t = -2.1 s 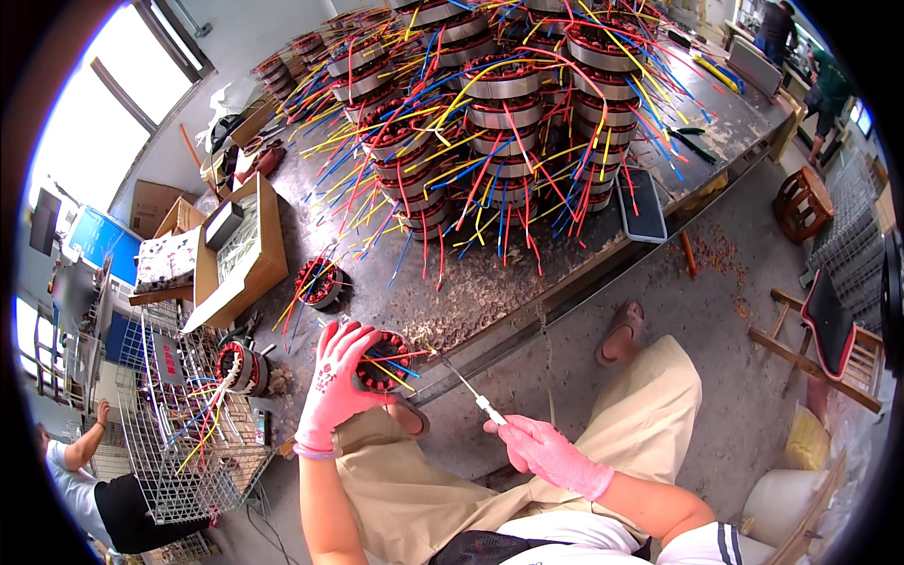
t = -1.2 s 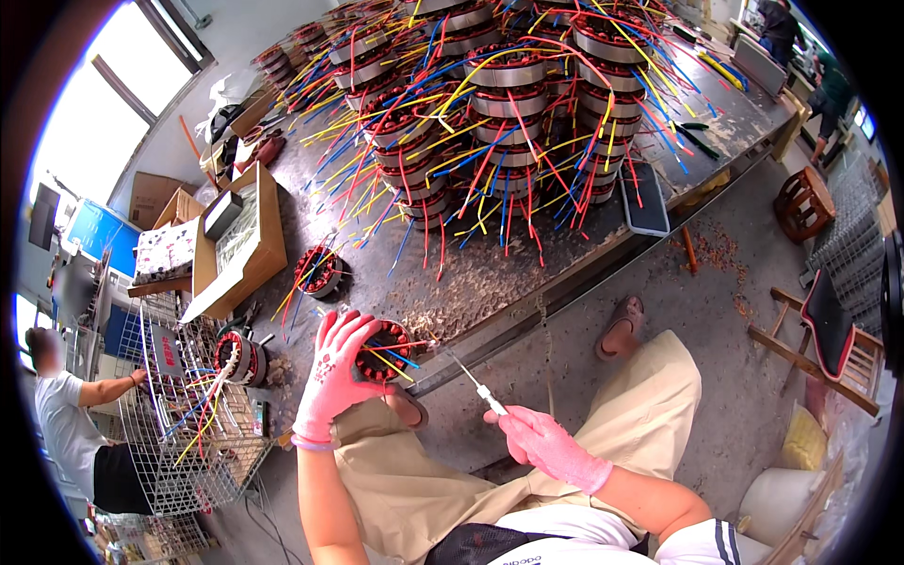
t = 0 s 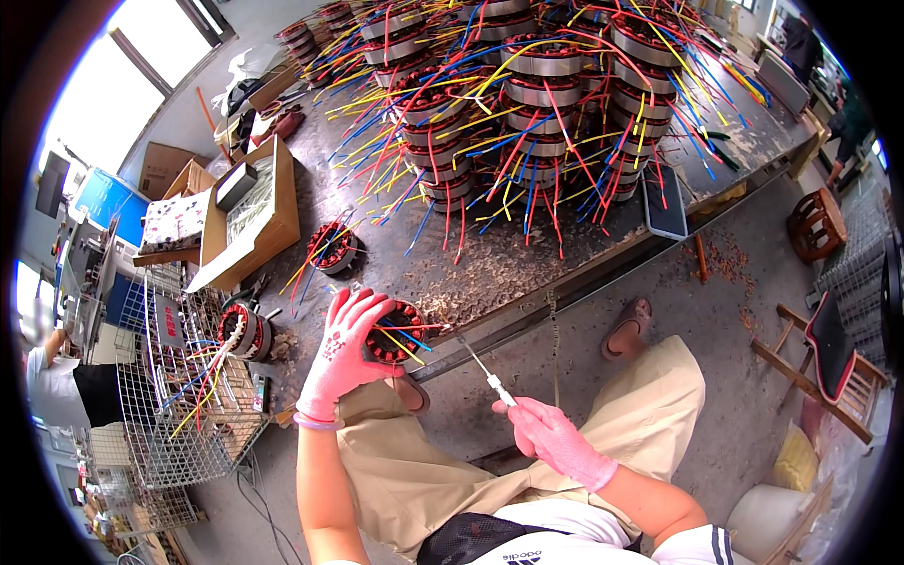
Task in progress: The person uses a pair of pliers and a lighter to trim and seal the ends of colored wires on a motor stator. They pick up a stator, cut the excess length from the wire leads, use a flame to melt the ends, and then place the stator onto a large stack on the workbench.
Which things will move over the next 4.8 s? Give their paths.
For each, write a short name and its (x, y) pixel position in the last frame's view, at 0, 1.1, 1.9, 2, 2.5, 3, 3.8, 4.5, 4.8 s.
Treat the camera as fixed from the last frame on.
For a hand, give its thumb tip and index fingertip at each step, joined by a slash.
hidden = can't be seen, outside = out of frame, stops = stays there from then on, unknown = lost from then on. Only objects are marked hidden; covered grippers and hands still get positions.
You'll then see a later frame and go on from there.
small gas torch with thin metal nozzle: (496, 383) (493, 382) (575, 356) (584, 358) (580, 363) (575, 364) (565, 374) (597, 372) (609, 368)
motor stator with red coils and colored leads: (393, 333) (393, 333) (384, 375) (377, 388) (317, 296) (323, 235) (323, 237) (313, 239) (306, 240)
left hand: (397, 374)/(392, 303) (398, 372)/(390, 303) (408, 421)/(374, 332) (405, 441)/(368, 344) (342, 322)/(300, 276) (348, 251)/(307, 224) (337, 256)/(306, 229) (408, 103)/(392, 74) (462, 117)/(416, 60)
right hand: (512, 412)/(493, 409) (511, 413)/(490, 411) (592, 392)/(569, 385) (601, 394)/(576, 387) (600, 399)/(574, 394) (596, 397)/(569, 394) (587, 408)/(560, 402) (620, 409)/(589, 400) (624, 405)/(596, 394)

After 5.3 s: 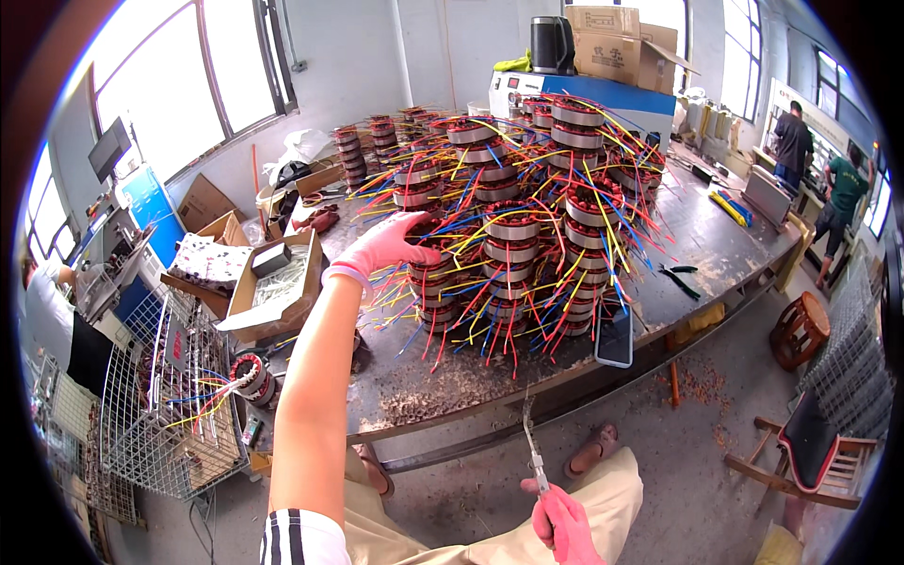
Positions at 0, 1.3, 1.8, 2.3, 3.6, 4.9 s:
small gas torch with thin metal nozzle: (537, 463) (517, 466) (469, 466) (461, 471) (443, 481) (446, 480)
motor stator with red coils and colored leads: (424, 234) (368, 317) (365, 406) stops
left hand: (438, 259)/(426, 212) (384, 352)/(366, 282) (380, 437)/(359, 378) (396, 428)/(366, 373) (372, 434)/(356, 376) (381, 432)/(359, 374)
right hand: (545, 493)/(526, 482) (529, 494)/(509, 491) (480, 488)/(467, 487) (472, 491)/(459, 492) (454, 502)/(444, 500) (457, 499)/(446, 499)

